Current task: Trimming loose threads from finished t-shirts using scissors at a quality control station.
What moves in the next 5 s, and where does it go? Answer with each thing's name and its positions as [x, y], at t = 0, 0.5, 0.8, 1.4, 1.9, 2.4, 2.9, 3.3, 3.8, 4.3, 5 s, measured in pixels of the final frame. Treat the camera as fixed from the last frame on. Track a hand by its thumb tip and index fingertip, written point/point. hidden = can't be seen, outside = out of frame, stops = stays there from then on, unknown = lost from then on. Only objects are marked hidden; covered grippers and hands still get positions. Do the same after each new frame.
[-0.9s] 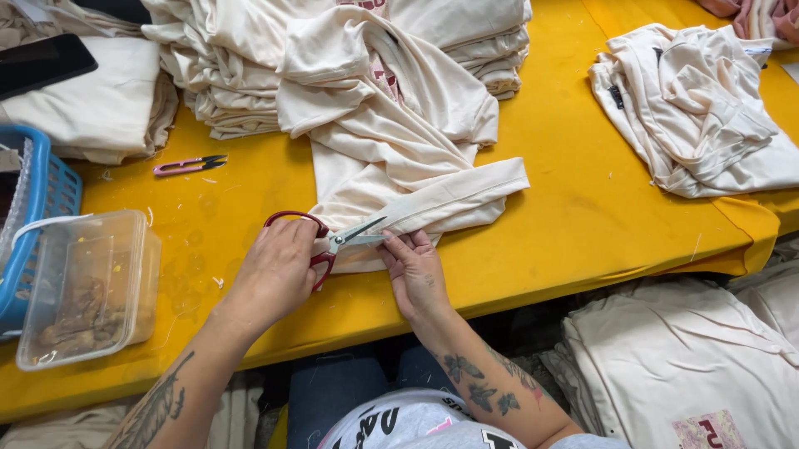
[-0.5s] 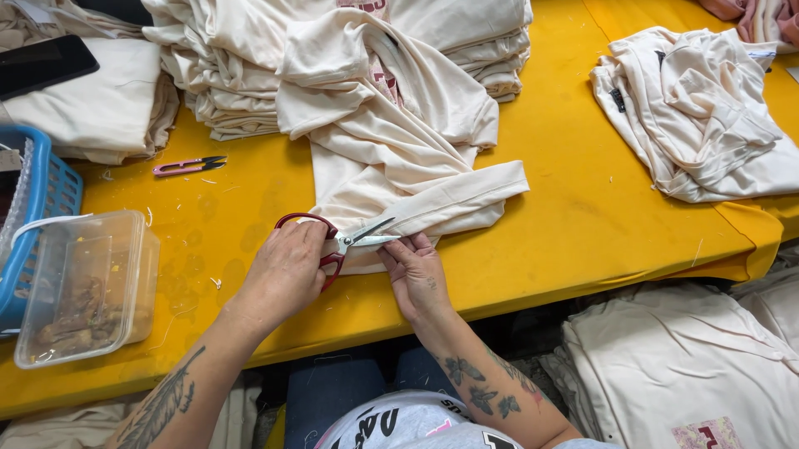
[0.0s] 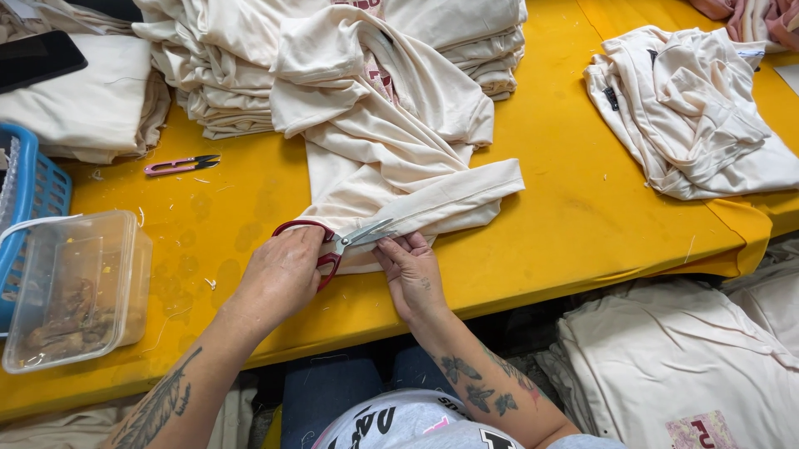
red-handled scissors: [341, 242] [339, 243] [340, 242] [352, 240] [355, 235] [368, 234] [367, 234] [379, 229] [387, 227] [384, 227] [396, 225]
left hand: [305, 272]/[317, 244] [304, 271]/[316, 245] [305, 267]/[316, 241] [315, 264]/[327, 242] [321, 260]/[331, 237] [336, 256]/[344, 233] [336, 258]/[342, 238] [346, 249]/[356, 227] [351, 249]/[361, 228] [348, 251]/[357, 234] [360, 244]/[373, 221]
right hand: [377, 243]/[390, 225] [379, 238]/[391, 224] [389, 236]/[399, 222] [388, 238]/[397, 224] [408, 228]/[416, 214] [405, 232]/[413, 217] [427, 220]/[433, 206] [423, 228]/[432, 213] [421, 229]/[430, 215] [448, 213]/[455, 203] [435, 225]/[442, 211]

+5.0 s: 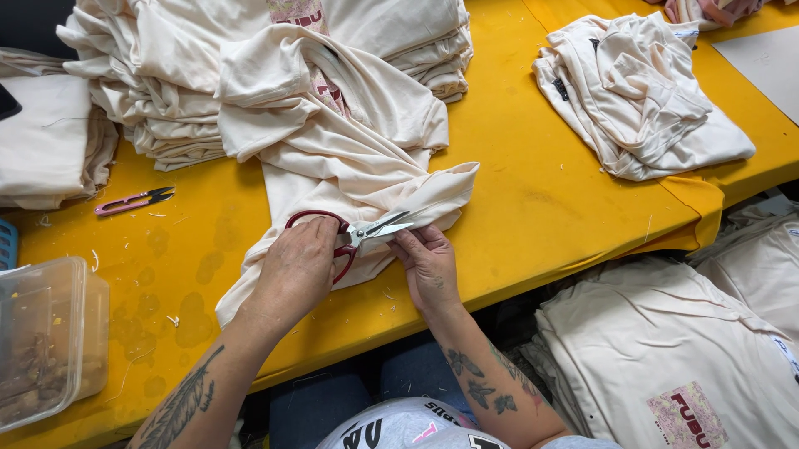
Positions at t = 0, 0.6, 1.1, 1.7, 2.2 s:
red-handled scissors: [357, 234] [354, 235] [358, 235] [357, 234] [330, 241]
left hand: [323, 258]/[333, 234] [320, 263]/[327, 243] [326, 260]/[335, 232] [323, 263]/[332, 245] [340, 268]/[343, 244]
right hand: [396, 230]/[401, 215] [402, 225]/[405, 209] [409, 223]/[414, 206] [399, 228]/[405, 212] [368, 261]/[375, 231]

